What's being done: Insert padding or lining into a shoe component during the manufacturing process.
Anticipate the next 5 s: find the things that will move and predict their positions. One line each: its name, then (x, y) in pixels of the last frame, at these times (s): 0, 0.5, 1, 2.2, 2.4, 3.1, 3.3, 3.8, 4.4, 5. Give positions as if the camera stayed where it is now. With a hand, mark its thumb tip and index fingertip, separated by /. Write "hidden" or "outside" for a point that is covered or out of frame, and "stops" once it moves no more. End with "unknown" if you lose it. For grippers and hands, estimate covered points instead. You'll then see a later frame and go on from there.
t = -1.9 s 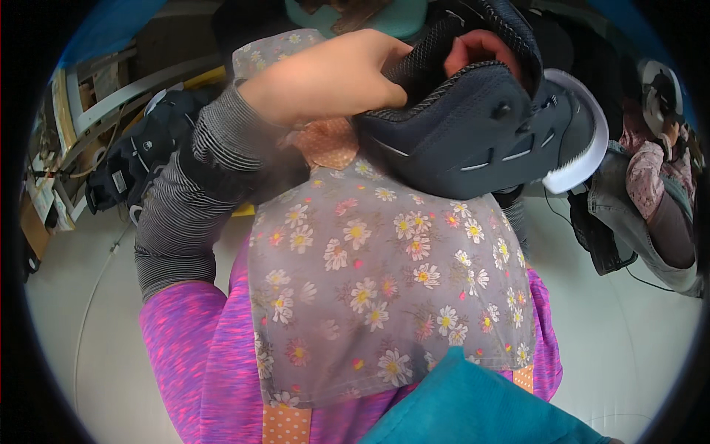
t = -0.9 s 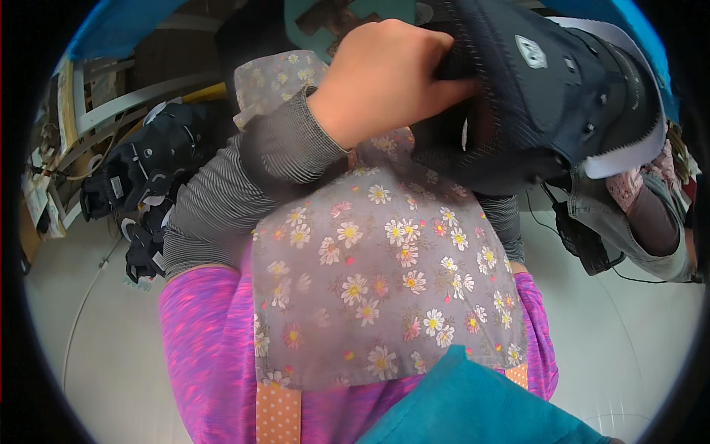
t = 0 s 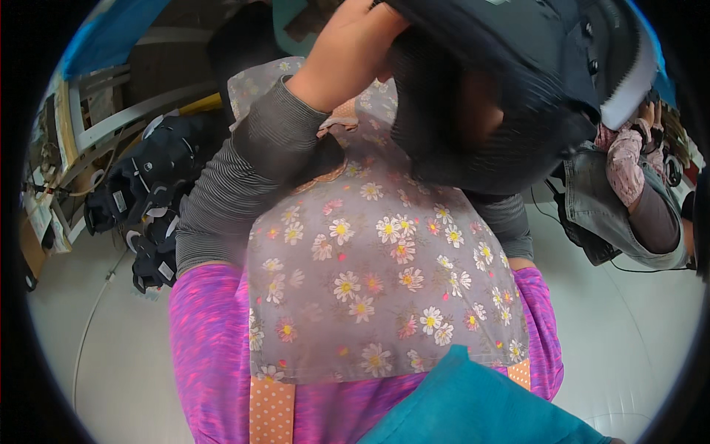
black padded shoe upper: (516, 89) (261, 50) (152, 87) (299, 222) (318, 239) (300, 191) (343, 80) (497, 97) (461, 106) (454, 123)
left hand: (384, 48)/(397, 15) outside outside outside outside outside outside (462, 63)/(438, 44) (413, 100)/(407, 72) (433, 140)/(408, 101)
right hand: (480, 74)/(487, 59) outside (375, 19)/outside (368, 94)/(415, 10) (338, 64)/(379, 17) (358, 35)/(374, 28) outside (464, 18)/(456, 1) (451, 58)/(428, 36) (451, 63)/(410, 43)

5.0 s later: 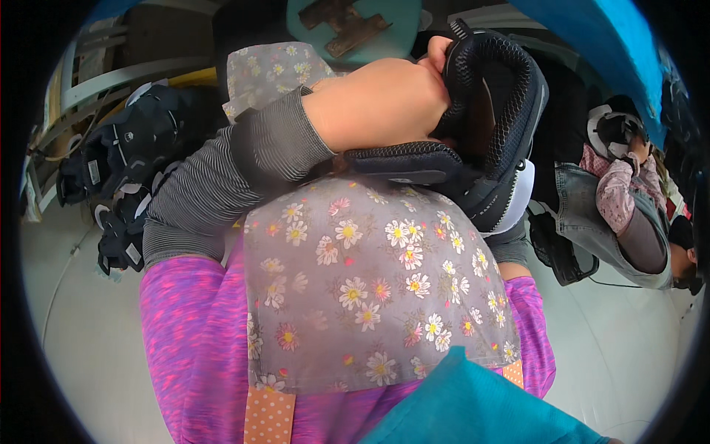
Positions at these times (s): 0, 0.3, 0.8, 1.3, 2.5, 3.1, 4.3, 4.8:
black padded shoe upper: (477, 139) (509, 136) (533, 183) (520, 137) (430, 131) (461, 150) (478, 135) (459, 137)
left hand: (448, 151)/(428, 107) (473, 155)/(443, 116) (465, 202)/(426, 174) (480, 110)/(444, 139) (405, 81)/(420, 62) (408, 136)/(409, 110) (445, 94)/(461, 74) (451, 116)/(470, 95)
right hand: (495, 83)/(454, 52) (527, 89)/(481, 52) (541, 97)/(514, 80) (499, 84)/(454, 60) (447, 85)/(391, 79) (460, 100)/(401, 94) (442, 104)/(383, 113) (415, 105)/(360, 130)

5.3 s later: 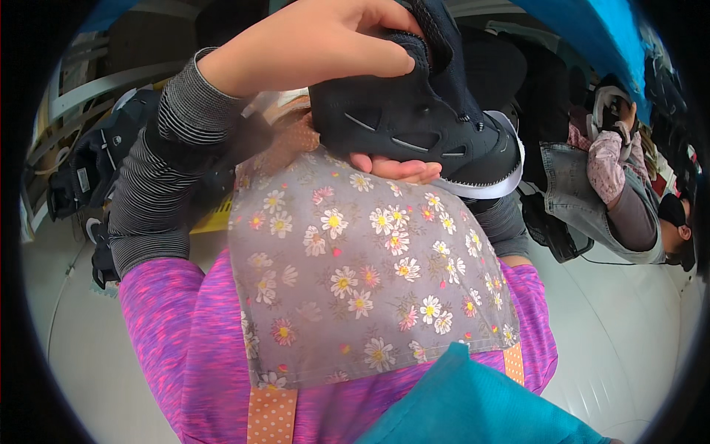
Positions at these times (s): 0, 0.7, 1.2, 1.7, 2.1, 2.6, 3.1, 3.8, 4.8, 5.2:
black padded shoe upper: (422, 105) (437, 110) (456, 121) (434, 117) (425, 110) (426, 101) (447, 92) (439, 96) (474, 116) (514, 86)
left hand: (411, 74)/(423, 68) (381, 78)/(396, 52) (393, 81)/(437, 88) (354, 73)/(389, 47) (341, 85)/(359, 62) (342, 88)/(361, 62) (381, 116)/(409, 48) (378, 38)/outside (413, 44)/(389, 22) (432, 117)/(409, 98)
right hand: (386, 92)/(338, 128) (387, 94)/(341, 133) (384, 100)/(343, 146) (356, 115)/(337, 166) (374, 105)/(348, 164) (365, 106)/(339, 152) (412, 89)/(373, 86) (437, 38)/outside (475, 31)/outside (458, 9)/(438, 24)

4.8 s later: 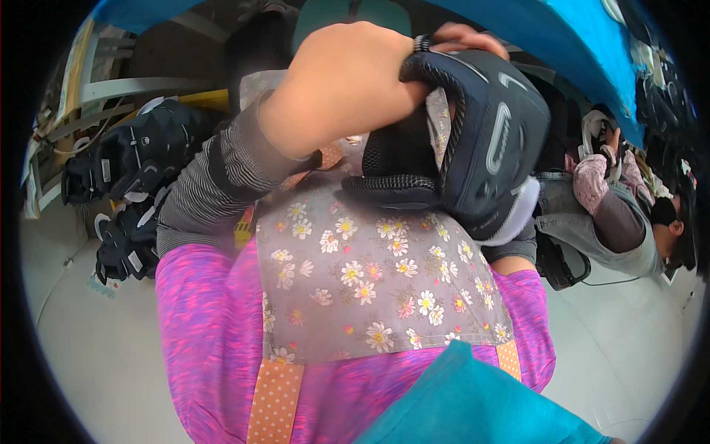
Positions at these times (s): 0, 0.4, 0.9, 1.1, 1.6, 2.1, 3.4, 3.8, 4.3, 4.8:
black padded shoe upper: (466, 150) (501, 124) (502, 149) (448, 166) (444, 166) (448, 145) (447, 141) (450, 156) (438, 157) (439, 163)
left hand: (420, 90)/(402, 70) (433, 151)/(414, 134) (412, 129)/(382, 131) (375, 137)/(348, 129) (375, 142)/(349, 132) (376, 137)/(355, 131) (373, 138)/(355, 129) (391, 144)/(359, 139) (396, 101)/(391, 119) (383, 114)/(389, 111)
right hand: (469, 79)/(480, 28) (458, 59)/(441, 71) (464, 88)/(455, 69) (432, 129)/(431, 107) (405, 134)/(404, 111) (401, 128)/(399, 110) (399, 113)/(405, 106) (405, 143)/(403, 112) (376, 144)/(381, 127) (385, 162)/(386, 149)

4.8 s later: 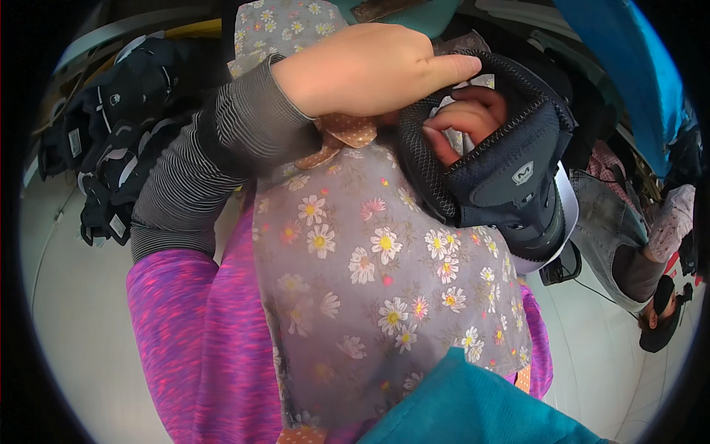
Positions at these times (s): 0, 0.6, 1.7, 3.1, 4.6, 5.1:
black padded shoe upper: (499, 161) (547, 189) (566, 163) (562, 179) (559, 139) (599, 140)
left hand: (448, 79)/(448, 73) (491, 125)/(457, 95) (527, 111)/(496, 86) (524, 130)/(494, 112) (472, 109)/(463, 71) (513, 164)/(571, 77)
right hand: (433, 139)/(439, 123) (589, 96)/(594, 45) (582, 73)/(558, 56) (554, 84)/(524, 39) (535, 46)/(492, 35) (575, 80)/(554, 59)

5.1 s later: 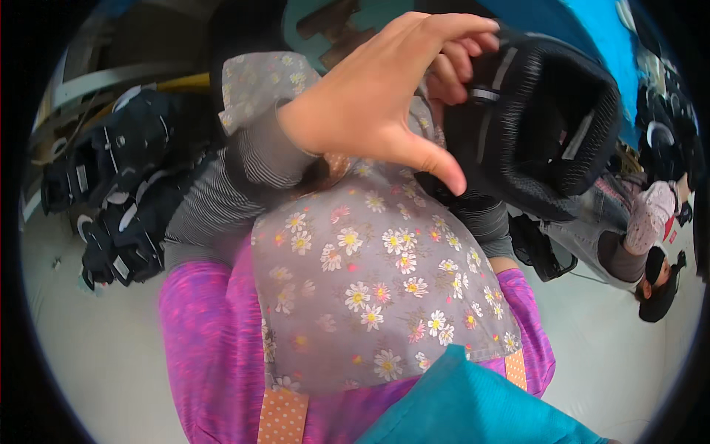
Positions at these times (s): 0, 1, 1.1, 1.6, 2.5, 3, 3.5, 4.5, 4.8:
black padded shoe upper: (532, 122) (536, 175) (530, 188) (513, 171) (546, 117) (489, 154) (538, 148) (516, 143) (495, 191)
left hand: (448, 162)/(480, 77) (460, 225)/(528, 107) (452, 218)/(528, 79) (427, 183)/(469, 87) (428, 170)/(456, 8) (389, 73)/(412, 39) (413, 142)/(443, 108) (444, 157)/(396, 142) (413, 117)/(376, 112)
right hand: (500, 78)/(474, 67) (485, 88)/(477, 67) (483, 91)/(475, 69) (442, 110)/(438, 88) (476, 78)/(498, 47) (500, 74)/(519, 33) (516, 16)/(501, 31) (475, 47)/(464, 63) (509, 71)/(496, 50)

